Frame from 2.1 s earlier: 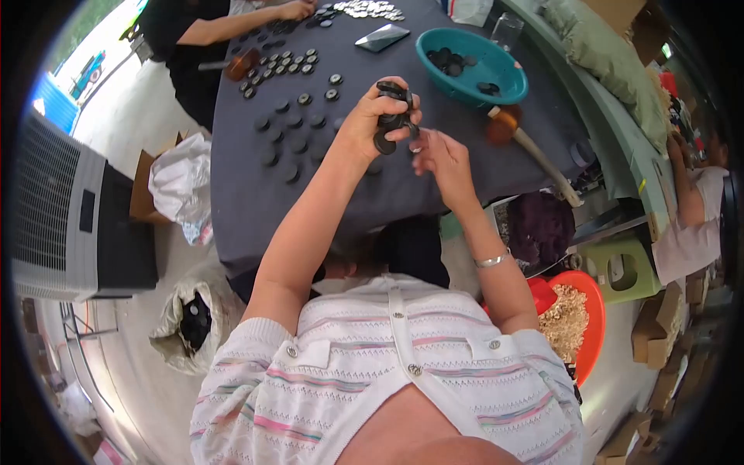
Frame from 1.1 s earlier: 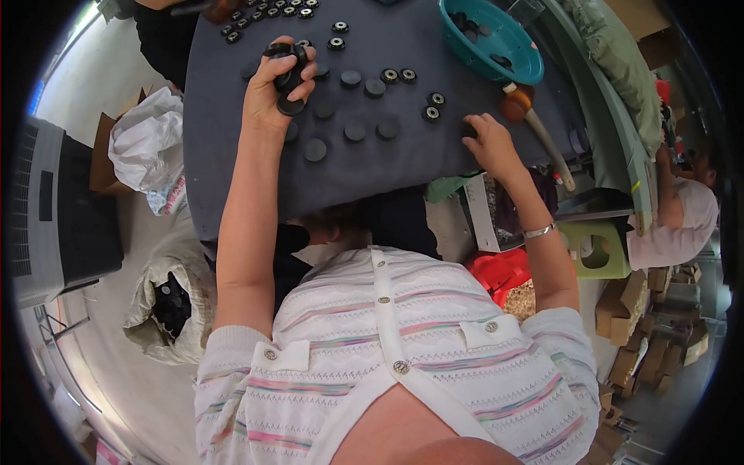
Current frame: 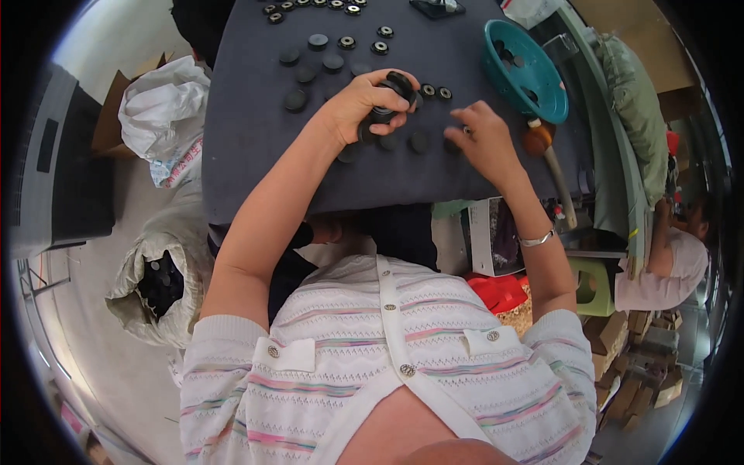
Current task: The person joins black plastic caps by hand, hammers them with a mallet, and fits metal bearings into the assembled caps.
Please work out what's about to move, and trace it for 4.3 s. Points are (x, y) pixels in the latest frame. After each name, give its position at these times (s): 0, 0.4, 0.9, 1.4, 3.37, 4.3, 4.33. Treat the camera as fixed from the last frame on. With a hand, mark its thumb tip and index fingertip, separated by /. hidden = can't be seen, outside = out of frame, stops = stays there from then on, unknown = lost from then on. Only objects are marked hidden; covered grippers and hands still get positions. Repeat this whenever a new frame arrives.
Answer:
handful of black plastic caps: (387, 102) (387, 108) (382, 101) (382, 101) (381, 93) stops
black plastic cap: hidden (428, 73) (487, 141) (468, 129) hidden (473, 121) (473, 121)
black plastic cap: hidden hidden hidden hidden (449, 75) (446, 90) (446, 91)
left hand: (405, 104)/(415, 86) (405, 108)/(418, 93) (400, 95)/(415, 81) (401, 96)/(415, 80) (400, 84)/(410, 72) (394, 75)/(405, 62) (394, 74)/(405, 62)
right hand: (452, 134)/(452, 116) (437, 73)/(434, 70) (483, 146)/(485, 132) (471, 139)/(467, 118) (444, 93)/(444, 68) (447, 96)/(444, 81) (446, 95)/(444, 80)

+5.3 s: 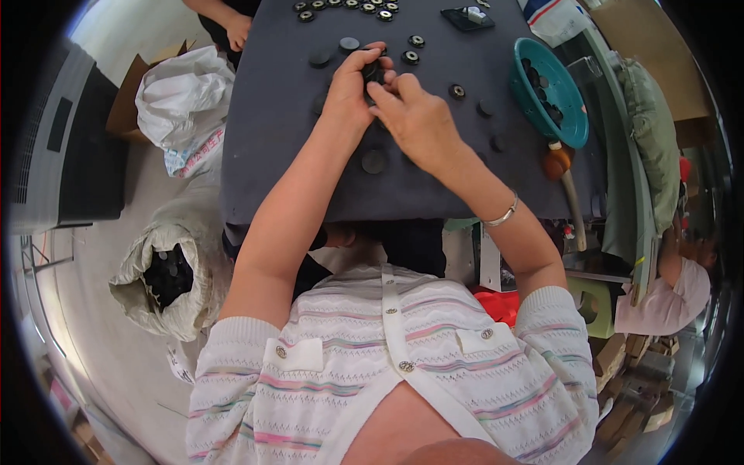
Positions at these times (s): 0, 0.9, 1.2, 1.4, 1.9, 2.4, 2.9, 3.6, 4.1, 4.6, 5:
handful of black plastic caps: (372, 74) (378, 70) (379, 73) (369, 72) (373, 70) (373, 69) (381, 71) (392, 75) (398, 89) (376, 73) (367, 69)
black plastic cap: hidden hidden (374, 115) (407, 84) (469, 128) (466, 129) (460, 92) hidden hidden (461, 94) (461, 94)
black plastic cap: hidden hidden hidden hidden hidden hidden hidden hidden (405, 58) (422, 63) (431, 65)
right hand: (379, 111)/(374, 86) (381, 115)/(368, 99) (383, 118)/(370, 102) (422, 102)/(413, 86) (472, 131)/(468, 115) (462, 142)/(463, 120) (463, 98)/(459, 82) (436, 69)/(438, 57) (412, 64)/(412, 59) (433, 74)/(430, 68) (431, 76)/(426, 62)

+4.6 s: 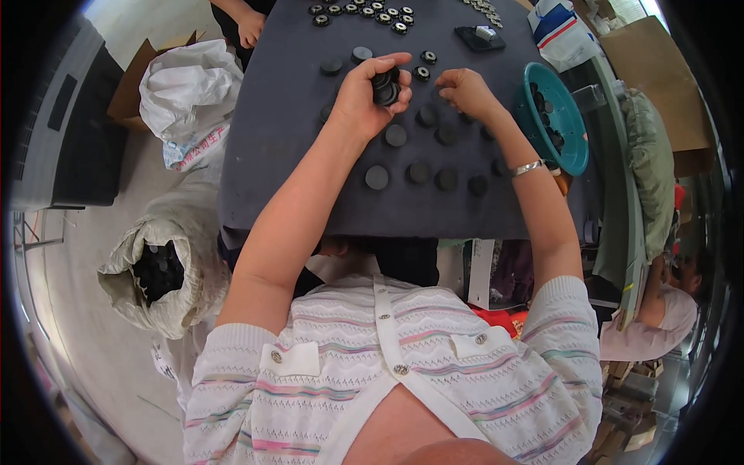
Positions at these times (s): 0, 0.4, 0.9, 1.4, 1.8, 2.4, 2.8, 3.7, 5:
handful of black plastic caps: (385, 87) (377, 82) (372, 80) (360, 74) (369, 79) (366, 83) (364, 81) (364, 79) (374, 89)
black plastic cap: (432, 81) (439, 83) (420, 69) (432, 88) stops
black plastic cap: hidden hidden hidden hidden (401, 56) (400, 95) stops
black plastic cap: hidden hidden hidden hidden hidden (446, 47) (453, 74) (403, 60) (401, 62)
left hand: (387, 61)/(407, 59) (377, 58)/(395, 54) (371, 54)/(390, 51) (352, 49)/(373, 46) (364, 55)/(389, 52) (362, 54)/(381, 52) (360, 54)/(379, 50) (359, 53)/(377, 49) (345, 46)/(388, 54)
right hand: (440, 92)/(438, 85) (438, 94)/(434, 79) (419, 76)/(418, 63) (418, 79)/(424, 66) (398, 62)/(399, 53) (445, 52)/(447, 49) (451, 78)/(453, 74) (402, 67)/(397, 52) (450, 67)/(455, 65)

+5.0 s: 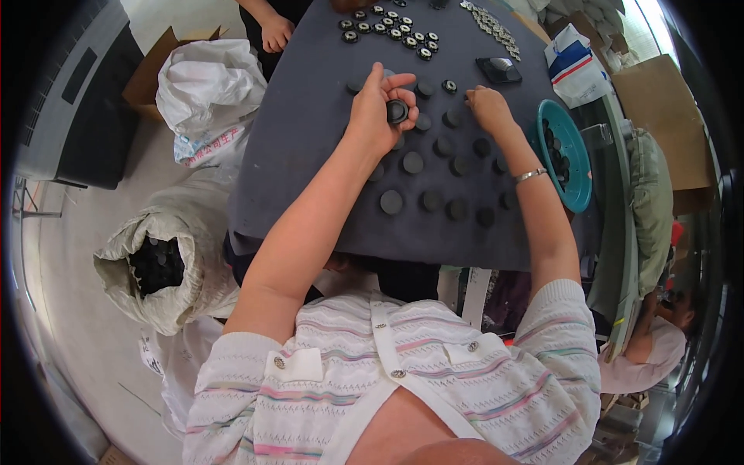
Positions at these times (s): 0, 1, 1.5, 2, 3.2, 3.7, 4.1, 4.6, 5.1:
handful of black plastic caps: (396, 112) (393, 102) (379, 97) (329, 80) hidden hidden hidden hidden hidden
orange mallet with wooden handle: (568, 232) (568, 232) (568, 232) (564, 240) (503, 122) (486, 119) (487, 115) (472, 107) (466, 100)
black plastic cap: (468, 98) (449, 78) (453, 90) stops
left hand: (374, 65)/(414, 79) (376, 61)/(409, 73) (364, 55)/(395, 64) (322, 45)/(335, 47) (319, 77)/(321, 77) stops
right hand: (469, 96)/(473, 94) (447, 84)/(447, 72) (518, 126)/(527, 121) (554, 241)/(562, 236) (494, 140)/(504, 91) (483, 133)/(488, 90) (484, 132)/(487, 86) (470, 128)/(471, 78) (459, 118)/(459, 66)

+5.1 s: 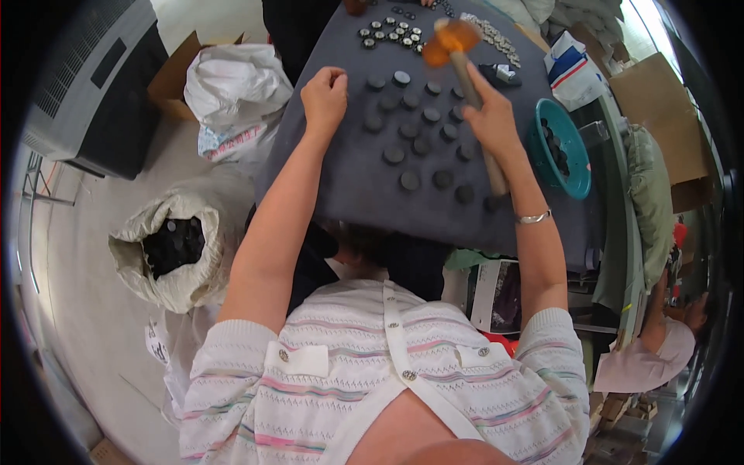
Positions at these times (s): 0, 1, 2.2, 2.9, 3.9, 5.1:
orange mallet with wooden handle: (468, 88) (420, 88) (410, 145) (438, 119) (450, 142) (477, 152)
right hand: (464, 109)/(462, 64) (424, 111)/(413, 65) (435, 175)/(418, 127) (452, 139)/(444, 92) (453, 172)/(448, 120) (478, 182)/(487, 130)

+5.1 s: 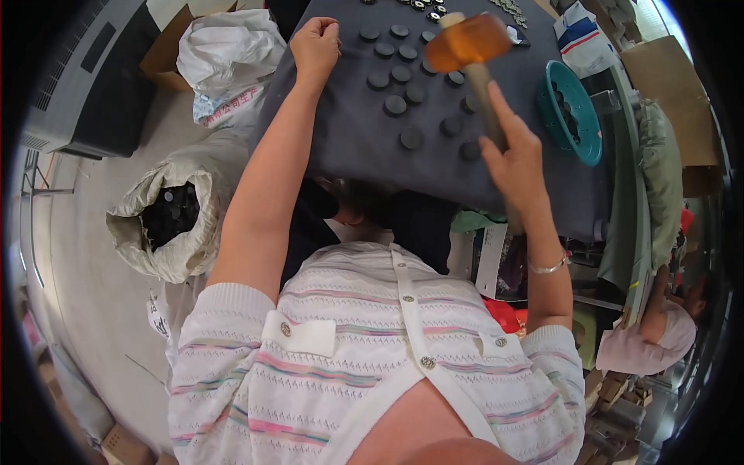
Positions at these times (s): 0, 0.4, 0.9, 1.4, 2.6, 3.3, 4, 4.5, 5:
orange mallet with wooden handle: (485, 101) (453, 118) (441, 135) (483, 135) (503, 153) (527, 162) (497, 176) (522, 190) (533, 176)
right hand: (486, 138)/(494, 83) (467, 151)/(466, 98) (453, 166)/(444, 115) (488, 180)/(488, 125) (493, 190)/(504, 140) (512, 202)/(533, 154) (497, 215)/(510, 170) (518, 227)/(536, 187) (524, 206)/(546, 164)

